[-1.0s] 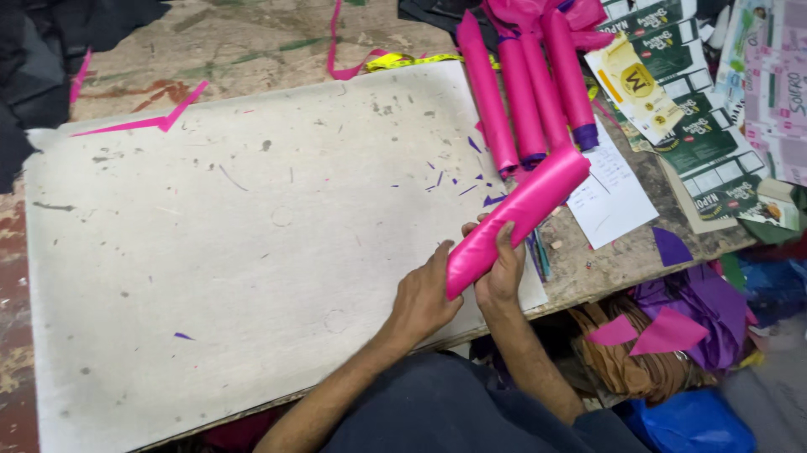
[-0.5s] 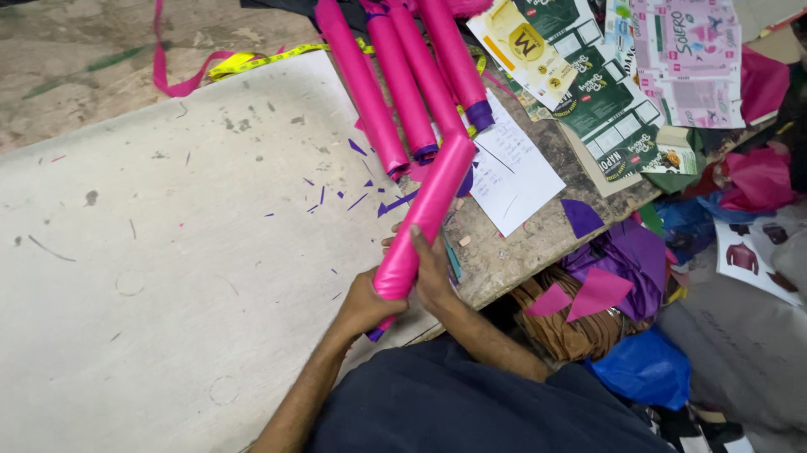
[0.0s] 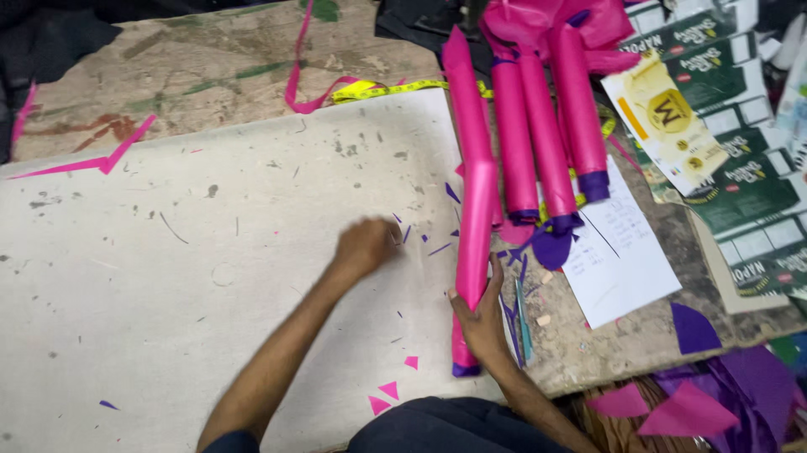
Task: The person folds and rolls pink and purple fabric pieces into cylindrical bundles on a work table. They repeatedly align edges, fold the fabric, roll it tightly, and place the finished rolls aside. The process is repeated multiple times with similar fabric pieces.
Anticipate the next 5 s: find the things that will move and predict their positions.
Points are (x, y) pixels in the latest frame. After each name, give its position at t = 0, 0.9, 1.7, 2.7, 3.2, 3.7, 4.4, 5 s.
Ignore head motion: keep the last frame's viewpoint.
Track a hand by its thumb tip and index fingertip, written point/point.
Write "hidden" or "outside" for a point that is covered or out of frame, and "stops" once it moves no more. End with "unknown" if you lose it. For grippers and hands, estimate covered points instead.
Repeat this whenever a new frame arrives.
pink fabric roll with purple end: (474, 262) (372, 279) (261, 346) (261, 346) (305, 365) (296, 366) (325, 325) (322, 374)
thin pink fabric strip: (293, 86) (292, 272) (310, 320) (343, 316) (335, 334) (323, 333) (336, 297) (298, 322)
left hand: (391, 245)/(396, 233) (311, 353)/(309, 347) (336, 399)/(333, 386) (338, 332)/(342, 320) (316, 320)/(324, 346) (308, 347)/(308, 344) (285, 325)/(297, 333) (297, 318)/(302, 320)
right hand: (451, 291)/(493, 254) (391, 304)/(390, 251) (292, 252)/(284, 250) (331, 331)/(330, 331) (332, 333)/(340, 353) (329, 333)/(328, 350) (376, 288)/(366, 300) (315, 339)/(320, 346)

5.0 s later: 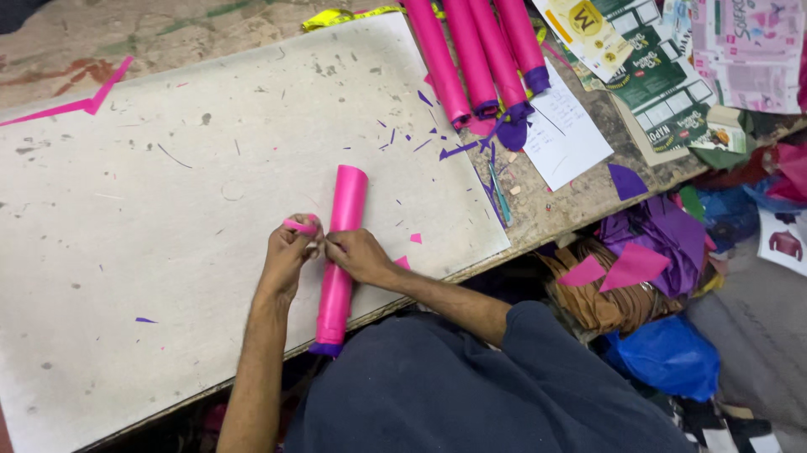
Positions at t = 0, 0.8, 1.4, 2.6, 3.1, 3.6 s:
thin pink fabric strip: (306, 229) (334, 251) (340, 259) (352, 236) hidden hidden
left hand: (306, 221)/(311, 225) (335, 261)/(336, 252) (334, 270)/(324, 265) (354, 268)/(333, 222) (304, 220)/(303, 183) (329, 283)/(322, 237)
right hand: (324, 243)/(328, 252) (350, 255)/(348, 257) (344, 258)/(345, 265) (378, 276)/(382, 256) outside outside

